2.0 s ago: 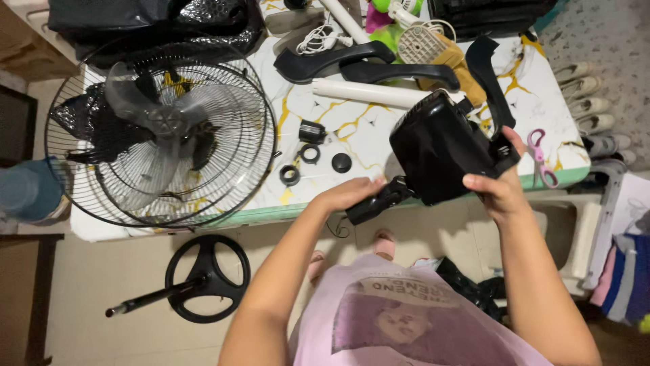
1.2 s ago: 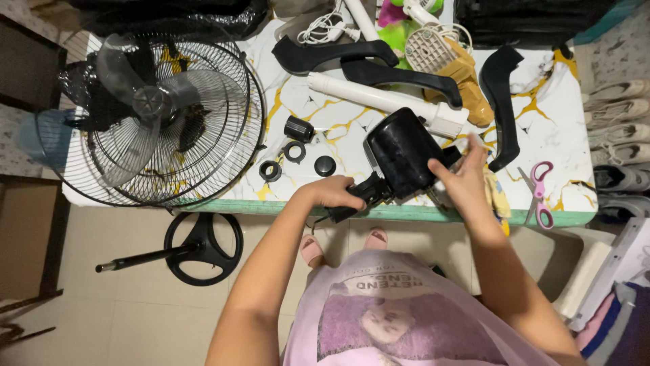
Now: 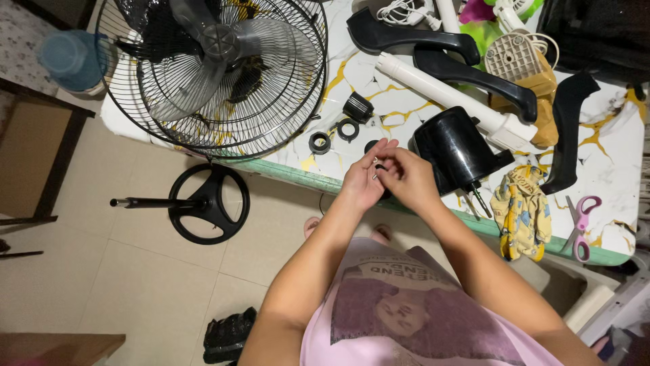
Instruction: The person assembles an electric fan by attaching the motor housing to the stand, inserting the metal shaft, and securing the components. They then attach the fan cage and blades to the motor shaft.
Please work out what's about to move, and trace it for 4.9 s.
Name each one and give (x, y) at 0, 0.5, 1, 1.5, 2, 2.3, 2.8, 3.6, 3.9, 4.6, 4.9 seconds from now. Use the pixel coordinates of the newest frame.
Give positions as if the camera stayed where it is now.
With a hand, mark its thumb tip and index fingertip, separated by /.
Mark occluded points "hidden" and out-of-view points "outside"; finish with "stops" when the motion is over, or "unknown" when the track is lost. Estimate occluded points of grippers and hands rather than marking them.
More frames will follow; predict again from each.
black fan motor housing: (454, 150) (454, 150) (454, 150) (454, 150) (454, 150) (474, 128) (483, 135) (458, 115) (479, 158) (487, 160) (487, 158)
small screw with black knob: (380, 166) (386, 171) (369, 195) (375, 205) (412, 133) hidden hidden (486, 118) (542, 127) (552, 118) (550, 113)
left hand: (375, 148)/(387, 138) (356, 166)/(367, 156) (358, 169)/(357, 166) (366, 186)/(369, 183) (373, 166)/(371, 164) (384, 156)/(384, 145) (390, 171)/(388, 170) (436, 139)/(439, 121) (501, 112)/(515, 101) (560, 107)/(565, 100) (559, 109)/(566, 102)
right hand: (379, 173)/(382, 156) (395, 171)/(390, 163) (375, 202)/(376, 198) (378, 211)/(384, 208) (406, 140)/(411, 132) (400, 140)/(399, 130) (409, 141)/(406, 133) (506, 108)/(488, 109) (557, 123)/(541, 119) (564, 115)/(551, 113) (563, 109)/(550, 109)

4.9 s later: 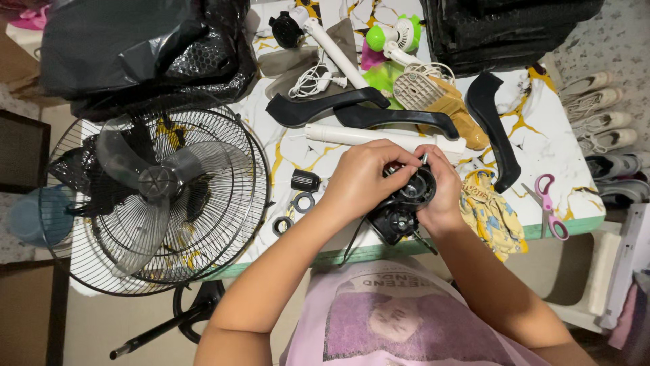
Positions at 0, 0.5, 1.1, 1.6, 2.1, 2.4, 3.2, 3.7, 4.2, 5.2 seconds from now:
black fan motor housing: (398, 208) (402, 205) (400, 203) (390, 179) (386, 194) (384, 201) (389, 199) (391, 197) (400, 195) (405, 196)
small screw with black knob: (422, 159) (424, 160) hidden hidden (343, 191) (328, 223) (322, 226) (319, 224) (329, 217) (324, 222)
left hand: (412, 172)/(415, 163) (404, 168)/(410, 158) (410, 213)/(403, 160) (400, 202)/(391, 163) (323, 217)/(313, 193) (313, 230)/(304, 223) (331, 251)/(316, 245) (336, 245)/(310, 236) (344, 252)/(324, 225) (348, 245)/(325, 213)
right hand: (431, 152)/(421, 155) (432, 152)/(422, 155) (417, 153)/(413, 153) (430, 150)/(430, 150) (332, 194)/(340, 183) (324, 225)/(325, 215) (325, 231)/(321, 226) (320, 224)/(320, 215) (333, 220)/(327, 211) (329, 228)/(320, 215)

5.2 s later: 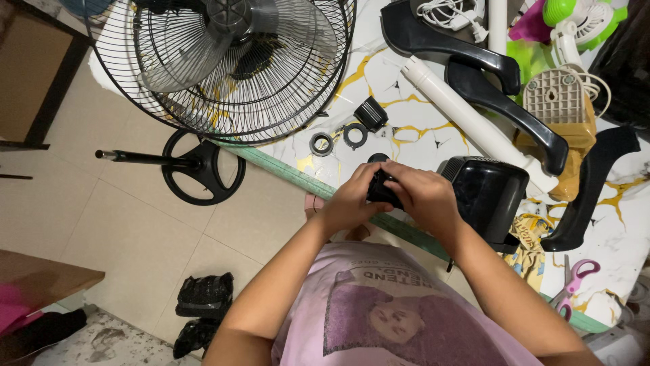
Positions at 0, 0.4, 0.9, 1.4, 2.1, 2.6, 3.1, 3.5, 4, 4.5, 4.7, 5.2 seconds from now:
black fan motor housing: (483, 198) (485, 200) (482, 205) (477, 209) (474, 207) (475, 204) (470, 213) (472, 207) (481, 203) (474, 213) (472, 205) (476, 208)
left hand: (391, 211)/(385, 165) (388, 211)/(387, 169) (387, 210)/(384, 166) (386, 212)/(382, 163) (382, 210)/(381, 165) (383, 207)/(384, 165) (383, 207)/(385, 165) (383, 205)/(384, 163) (384, 204)/(382, 163) (383, 204)/(389, 165) (380, 192)/(387, 152) (361, 205)/(356, 148)
right hand: (387, 185)/(387, 166) (387, 189)/(399, 177) (388, 194)/(400, 179) (393, 193)/(384, 170) (375, 184)/(392, 173) (386, 175)/(404, 174) (385, 180)/(391, 165) (388, 183)/(391, 164) (375, 178)/(390, 173) (520, 199)/(562, 184) (503, 218)/(535, 189) (478, 234)/(547, 168)

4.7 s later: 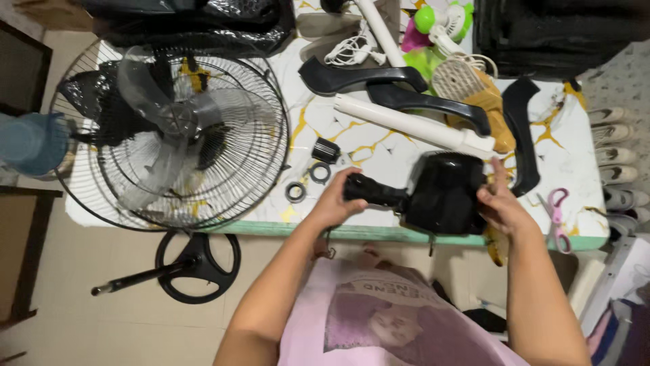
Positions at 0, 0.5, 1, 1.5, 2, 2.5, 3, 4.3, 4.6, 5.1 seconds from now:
black fan motor housing: (443, 193) (441, 191) (311, 271) outside (64, 341) outside outside outside outside outside
left hand: (364, 206)/(358, 171) (349, 219)/(330, 174) (220, 328)/(171, 295) outside outside outside outside outside outside outside
right hand: (472, 196)/(490, 165) (452, 212)/(481, 143) (346, 277)/(337, 211) outside/(222, 285) (103, 332)/(118, 243) outside outside outside outside outside

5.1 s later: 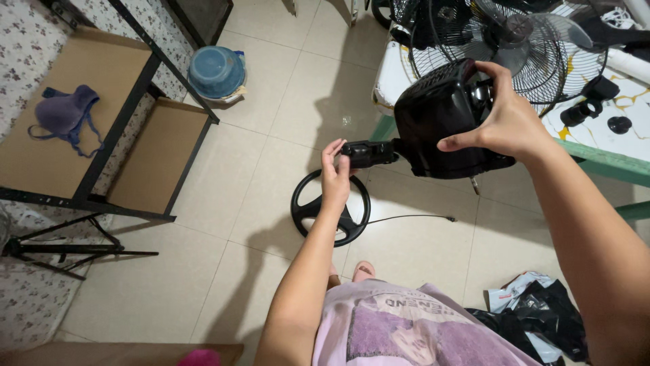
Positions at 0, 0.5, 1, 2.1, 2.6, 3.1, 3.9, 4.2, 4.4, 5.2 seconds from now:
black fan motor housing: (445, 120) (441, 120) (421, 119) (336, 145) (326, 144) (322, 145) (336, 156) (344, 159) (329, 154) (323, 178)
left hand: (343, 155)/(338, 141) (333, 156)/(331, 142) (366, 164)/(357, 153) (336, 177)/(337, 175) (334, 179)/(335, 180) (341, 173)/(337, 159) (344, 179)/(339, 168) (342, 183)/(342, 173) (339, 186)/(334, 175) (323, 216)/(320, 203)
right hand: (446, 149)/(484, 64) (441, 150)/(478, 63) (414, 152)/(437, 69) (334, 158)/(310, 120) (322, 165)/(297, 121) (322, 157)/(299, 123) (367, 164)/(372, 160) (340, 195)/(341, 180) (334, 194)/(332, 184) (313, 195)/(320, 188)

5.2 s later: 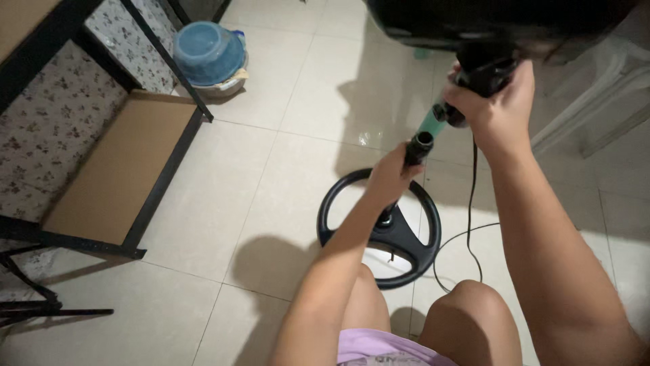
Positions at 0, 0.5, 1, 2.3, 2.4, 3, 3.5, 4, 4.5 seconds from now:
black fan motor housing: (493, 25) (513, 34) outside outside outside outside outside outside outside
left hand: (423, 166)/(413, 146) (431, 171)/(419, 140) (500, 158)/(482, 125) outside outside outside outside outside outside
right hand: (450, 88)/(478, 59) (450, 107)/(472, 78) (492, 116)/(504, 101) outside outside outside outside outside outside

